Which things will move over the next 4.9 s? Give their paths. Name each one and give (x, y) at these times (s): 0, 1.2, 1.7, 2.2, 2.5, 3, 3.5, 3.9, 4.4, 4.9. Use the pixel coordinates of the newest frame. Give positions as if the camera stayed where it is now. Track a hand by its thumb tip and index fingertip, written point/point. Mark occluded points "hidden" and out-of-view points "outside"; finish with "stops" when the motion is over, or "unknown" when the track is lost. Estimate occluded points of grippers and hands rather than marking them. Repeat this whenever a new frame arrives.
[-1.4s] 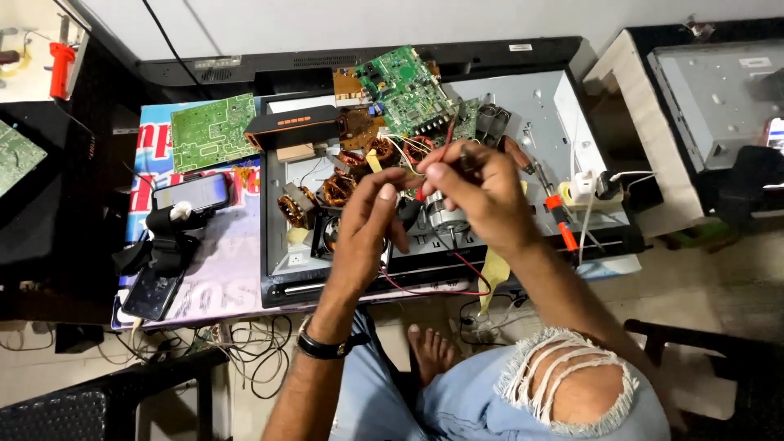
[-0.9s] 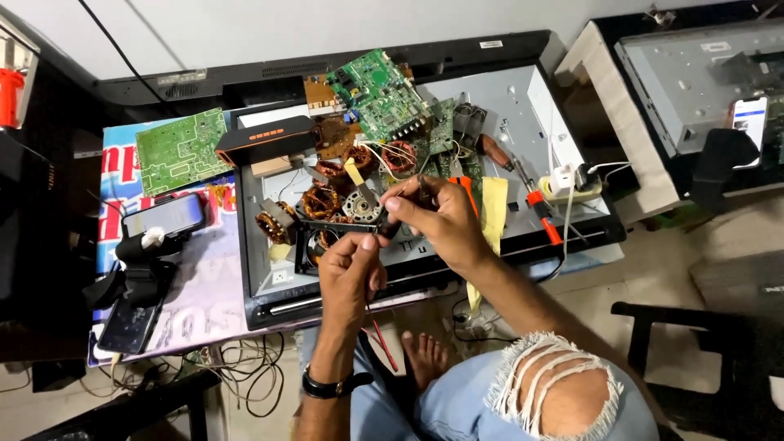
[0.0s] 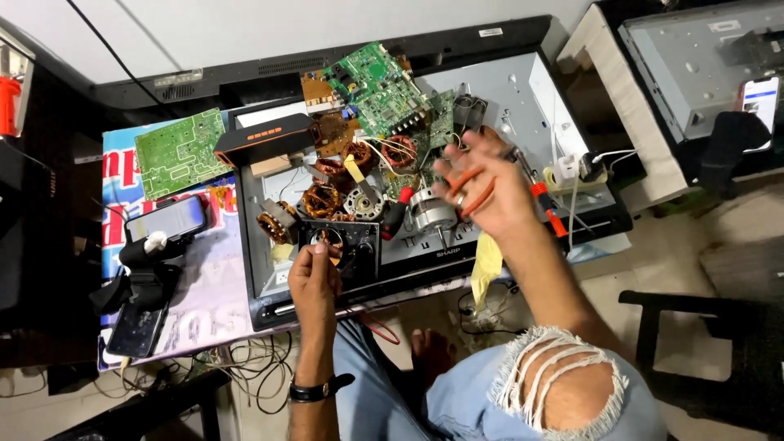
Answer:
small orange-handled wire cutters: (472, 186) (453, 169) (458, 172) (452, 168) (450, 166) (447, 167) (439, 161) (429, 160) (427, 171) (433, 168)
left hand: (320, 246)/(335, 257) (337, 265)/(348, 274) (339, 266)/(349, 275) (340, 265)/(350, 274) (340, 267)/(350, 274) stops
right hand: (473, 155)/(465, 143) (428, 151)/(427, 147) (448, 162)/(455, 170) (450, 153)/(455, 176) (447, 158)/(455, 180) (440, 158)/(448, 185) (435, 151)/(444, 162) (435, 145)/(428, 145) (429, 154)/(417, 157) (425, 152)/(424, 167)

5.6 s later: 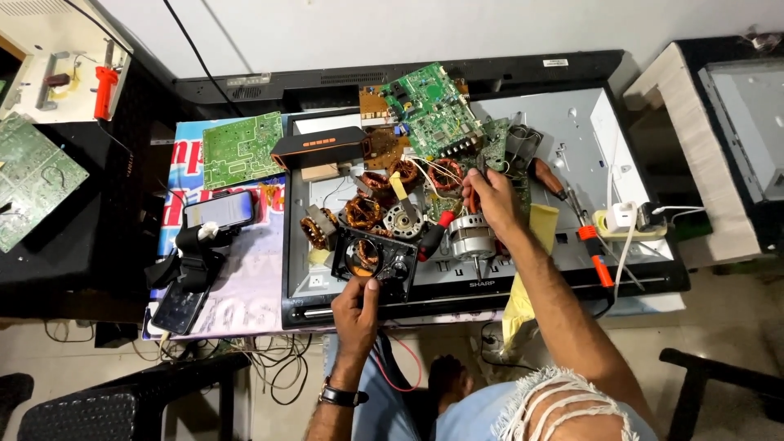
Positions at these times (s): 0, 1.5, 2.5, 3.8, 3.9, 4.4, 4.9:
right hand: (472, 171)/(464, 184) (477, 172)/(465, 171) (478, 176)/(462, 178) (480, 172)/(467, 176) (481, 171)/(468, 177) (484, 165)/(480, 184) (480, 168)/(478, 186)

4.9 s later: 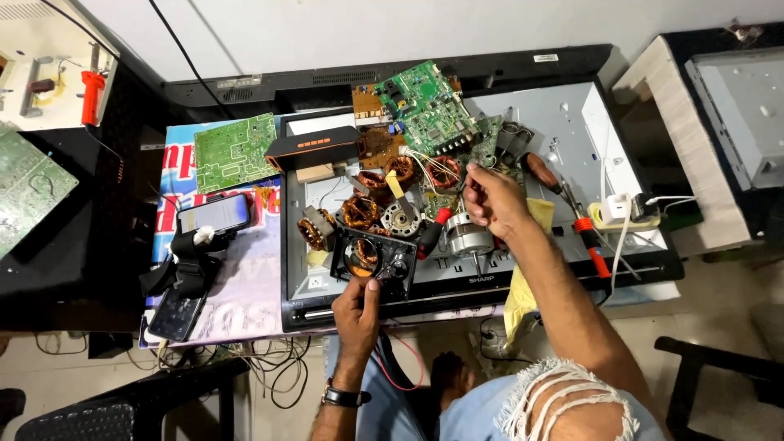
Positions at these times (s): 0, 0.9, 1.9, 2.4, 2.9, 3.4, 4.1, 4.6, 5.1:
small orange-handled wire cutters: (479, 189) (461, 202) (515, 206) stops
small dark green circuit board: (486, 141) (486, 141) (486, 141) (481, 154) (475, 171) (409, 244) hidden hidden hidden
left hand: (371, 279)/(382, 287) (371, 279)/(382, 286) (381, 281)/(384, 288) (367, 285)/(372, 294) (372, 276)/(376, 283) (363, 273)/(375, 279) (365, 274)/(381, 269) (355, 262)/(369, 258) (393, 260)/(397, 239)
right hand: (473, 163)/(472, 181) (448, 181)/(447, 191) (503, 171)/(507, 165) unknown

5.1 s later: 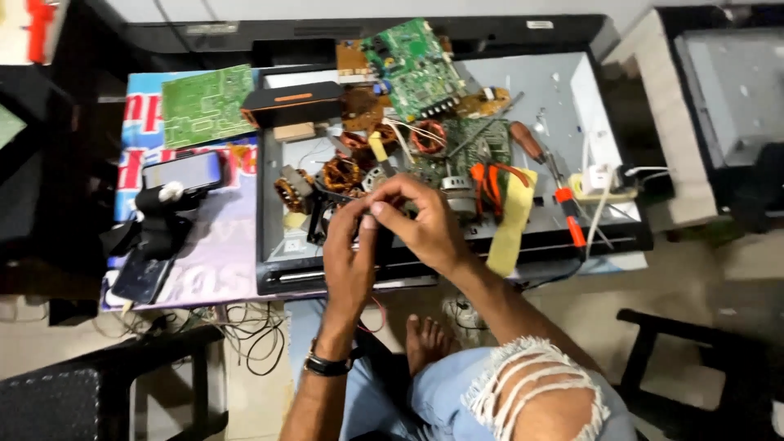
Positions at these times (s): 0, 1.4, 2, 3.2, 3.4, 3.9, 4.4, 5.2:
small orange-handled wire cutters: (501, 178) (512, 150) (439, 209) (420, 201) (419, 203) (421, 205) (423, 207) (429, 204)
left hand: (368, 221)/(372, 200) (393, 201)/(407, 203) (393, 204)/(405, 205) (397, 199)/(407, 200) (396, 199)/(406, 202) (396, 201)/(408, 205) (396, 202)/(408, 205) (399, 193)/(404, 194)
right hand: (369, 205)/(367, 198) (533, 148)/(497, 130) (424, 212)/(424, 190) (417, 204)/(414, 181) (415, 204)/(413, 182) (414, 202)/(414, 184) (415, 205)/(416, 192) (416, 201)/(419, 190)

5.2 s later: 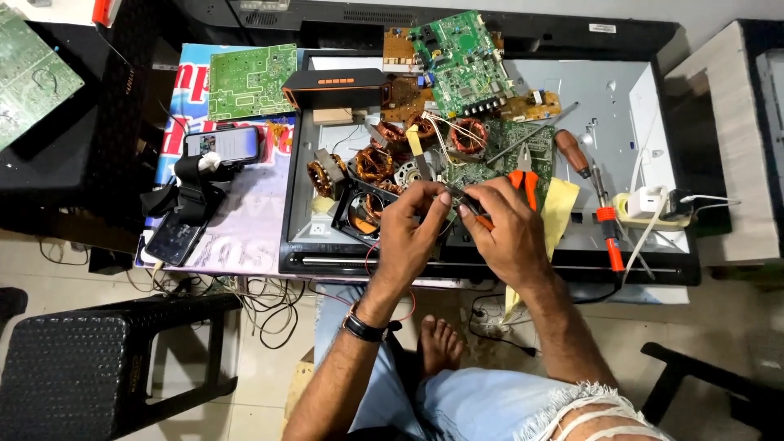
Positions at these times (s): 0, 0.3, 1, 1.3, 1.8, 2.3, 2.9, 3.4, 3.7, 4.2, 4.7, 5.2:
small orange-handled wire cutters: (474, 211) (474, 211) (476, 212) (476, 214) (475, 210) (470, 197) (475, 192) (482, 192) (479, 198) (475, 203) stops
right hand: (461, 205)/(465, 194) (461, 206)/(468, 196) (463, 204)/(467, 195) (462, 205)/(468, 196) (458, 204)/(466, 198) (459, 193)/(460, 194) (460, 189)/(467, 176) (466, 195)/(465, 188) (463, 197)/(460, 181) (458, 203)/(459, 184) stops

